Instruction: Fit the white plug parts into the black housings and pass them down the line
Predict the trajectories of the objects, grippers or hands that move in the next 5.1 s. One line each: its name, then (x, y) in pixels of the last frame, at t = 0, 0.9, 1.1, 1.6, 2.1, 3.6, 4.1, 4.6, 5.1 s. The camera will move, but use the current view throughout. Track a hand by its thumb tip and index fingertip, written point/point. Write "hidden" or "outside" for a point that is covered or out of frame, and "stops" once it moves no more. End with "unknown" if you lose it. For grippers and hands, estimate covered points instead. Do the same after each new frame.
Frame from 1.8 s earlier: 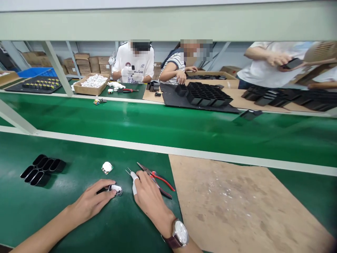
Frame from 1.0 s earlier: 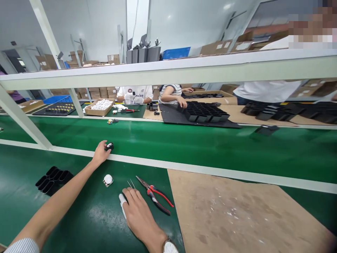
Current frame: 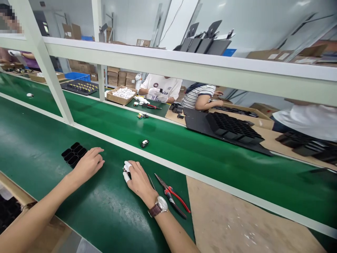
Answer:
white plug part: (126, 169) (132, 182) (137, 182) (143, 181) (144, 184) (136, 185) (135, 187) stops
black plastic housing: (95, 158) (112, 168) (127, 177) (127, 181) (123, 181) (126, 186) (127, 187) stops
left hand: (102, 159)/(99, 163) (114, 173)/(109, 177) (131, 183)/(126, 185) (128, 194)/(133, 168) (128, 190)/(133, 169) (132, 193)/(136, 180) (133, 195)/(137, 180) (134, 199)/(138, 181) (133, 196)/(138, 182)
right hand: (126, 174)/(125, 165) (136, 188)/(133, 175) (140, 190)/(138, 176) (148, 189)/(147, 176) (148, 192)/(147, 178) (141, 195)/(145, 178) (141, 195)/(144, 177) (140, 197)/(140, 181) (136, 199)/(134, 188)

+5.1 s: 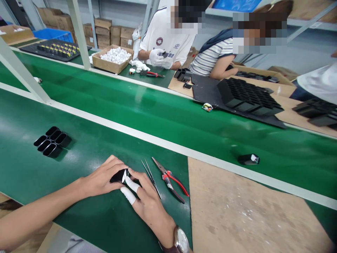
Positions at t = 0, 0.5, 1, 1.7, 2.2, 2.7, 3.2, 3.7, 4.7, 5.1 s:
metal tweezers: (151, 177) (151, 177) (151, 177) (151, 177) (146, 170) (133, 181) stops
left hand: (125, 184)/(131, 170) (125, 189)/(129, 183) (124, 189)/(130, 182) (122, 184)/(131, 181) (125, 190)/(131, 174) (124, 177)/(129, 167) (124, 177)/(130, 167) (124, 177)/(129, 167) (122, 182)/(129, 170) (122, 182)/(130, 170)
right hand: (127, 188)/(124, 179) (128, 185)/(126, 171) (129, 188)/(122, 182) (131, 189)/(125, 182) (148, 175)/(146, 168) (141, 186)/(134, 183) (142, 189)/(134, 192) (142, 188)/(134, 185) (142, 186)/(134, 183) (141, 187)/(133, 187)

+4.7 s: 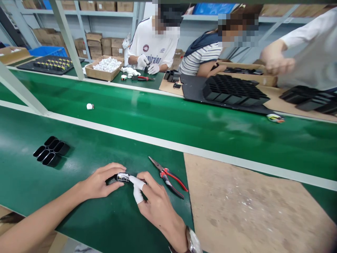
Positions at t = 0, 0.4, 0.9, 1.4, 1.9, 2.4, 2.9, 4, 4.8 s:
white plug part: (123, 176) (122, 177) (122, 177) (122, 177) (121, 176) (115, 177) (116, 178) (123, 135) (147, 124)
black plastic housing: (115, 179) (114, 180) (114, 180) (114, 179) (113, 179) (108, 179) (110, 179) (119, 138) (148, 127)
white plug part: (90, 107) (90, 107) (90, 107) (90, 107) (90, 107) (90, 107) (90, 107) (90, 107) (175, 120)
metal tweezers: (132, 180) (130, 180) (130, 179) (131, 179) (139, 169) (146, 171) stops
left hand: (121, 184)/(127, 171) (121, 184)/(127, 171) (121, 184)/(127, 171) (121, 184)/(127, 171) (120, 183)/(125, 170) (120, 182)/(124, 174) (121, 183)/(125, 176) (118, 137)/(114, 130) (168, 124)/(167, 116)
right hand: (140, 186)/(132, 184) (139, 186)/(131, 187) (139, 186)/(132, 192) (140, 185)/(133, 187) (148, 177)/(139, 172) (124, 184)/(117, 175) (128, 184)/(123, 175) (133, 182)/(128, 175) (116, 180)/(120, 182)

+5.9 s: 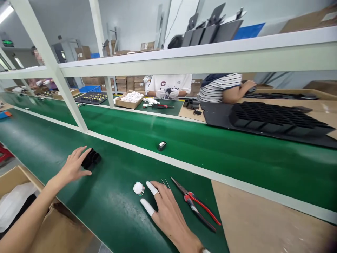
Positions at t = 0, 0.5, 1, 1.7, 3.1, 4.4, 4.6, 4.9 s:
white plug part: (138, 188) (141, 187) (148, 191) (152, 191) (151, 194) stops
black plastic housing: (87, 163) (88, 164) (104, 173) (107, 164) (135, 179) (135, 179) (135, 179) (138, 180)
left hand: (90, 169)/(92, 150) (92, 168)/(87, 149) (108, 174)/(107, 161) (111, 168)/(107, 167) (140, 184)/(137, 183) (141, 187)/(138, 186) (141, 189)/(138, 185) (138, 195)/(141, 169)
right hand: (147, 197)/(147, 184) (144, 192)/(138, 180) (153, 197)/(147, 184) (155, 197)/(150, 180) (152, 201)/(153, 182) (154, 200)/(149, 189) (153, 200)/(150, 184) (156, 199)/(152, 184)

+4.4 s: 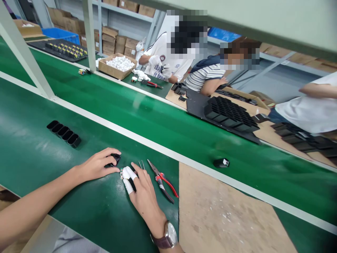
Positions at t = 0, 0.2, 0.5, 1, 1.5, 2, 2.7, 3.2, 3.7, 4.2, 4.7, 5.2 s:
black plastic housing: (112, 160) (112, 161) (115, 162) (115, 164) (116, 167) (118, 171) (118, 173) (119, 173) (119, 173) (118, 173) (115, 172) (114, 174)
metal tweezers: (143, 167) (143, 167) (143, 167) (143, 167) (143, 167) (143, 167) (143, 167) (143, 167) (143, 167) (143, 167) (144, 168) (133, 175)
left hand: (117, 168)/(114, 167) (117, 171)/(115, 167) (113, 176)/(120, 150) (116, 173)/(123, 150) (121, 174)/(127, 160) (123, 178)/(129, 164) (121, 177)/(129, 166) (122, 176)/(129, 166) (122, 177)/(130, 166) (122, 177)/(129, 167) (122, 177)/(129, 167) (122, 186)/(128, 171)
right hand: (129, 179)/(126, 170) (128, 180)/(128, 166) (131, 180)/(130, 166) (136, 178)/(133, 167) (135, 183)/(137, 168) (133, 182)/(135, 168) (132, 182)/(132, 168) (132, 182)/(133, 166) (131, 182)/(133, 166) (125, 182)/(124, 174) (148, 175)/(144, 172) (139, 183)/(133, 178)

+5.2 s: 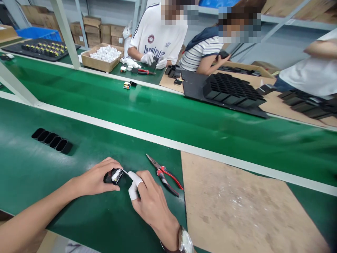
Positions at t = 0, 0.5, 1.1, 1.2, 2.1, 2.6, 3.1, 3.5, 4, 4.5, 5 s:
white plug part: (117, 175) (120, 177) (121, 178) (119, 177) (120, 177) (118, 177) (123, 178) (122, 174) (123, 175) stops
metal tweezers: (130, 176) (130, 176) (129, 177) (134, 174) (150, 181) (150, 181) (136, 174) (135, 177) stops
right hand: (137, 183)/(130, 178) (140, 185)/(134, 191) (141, 187)/(136, 194) (144, 183)/(138, 186) (127, 186)/(119, 172) (126, 185)/(117, 174) (145, 176)/(139, 173) (144, 181)/(135, 180) (142, 180)/(134, 180) (144, 183)/(139, 190) (142, 185)/(139, 193)

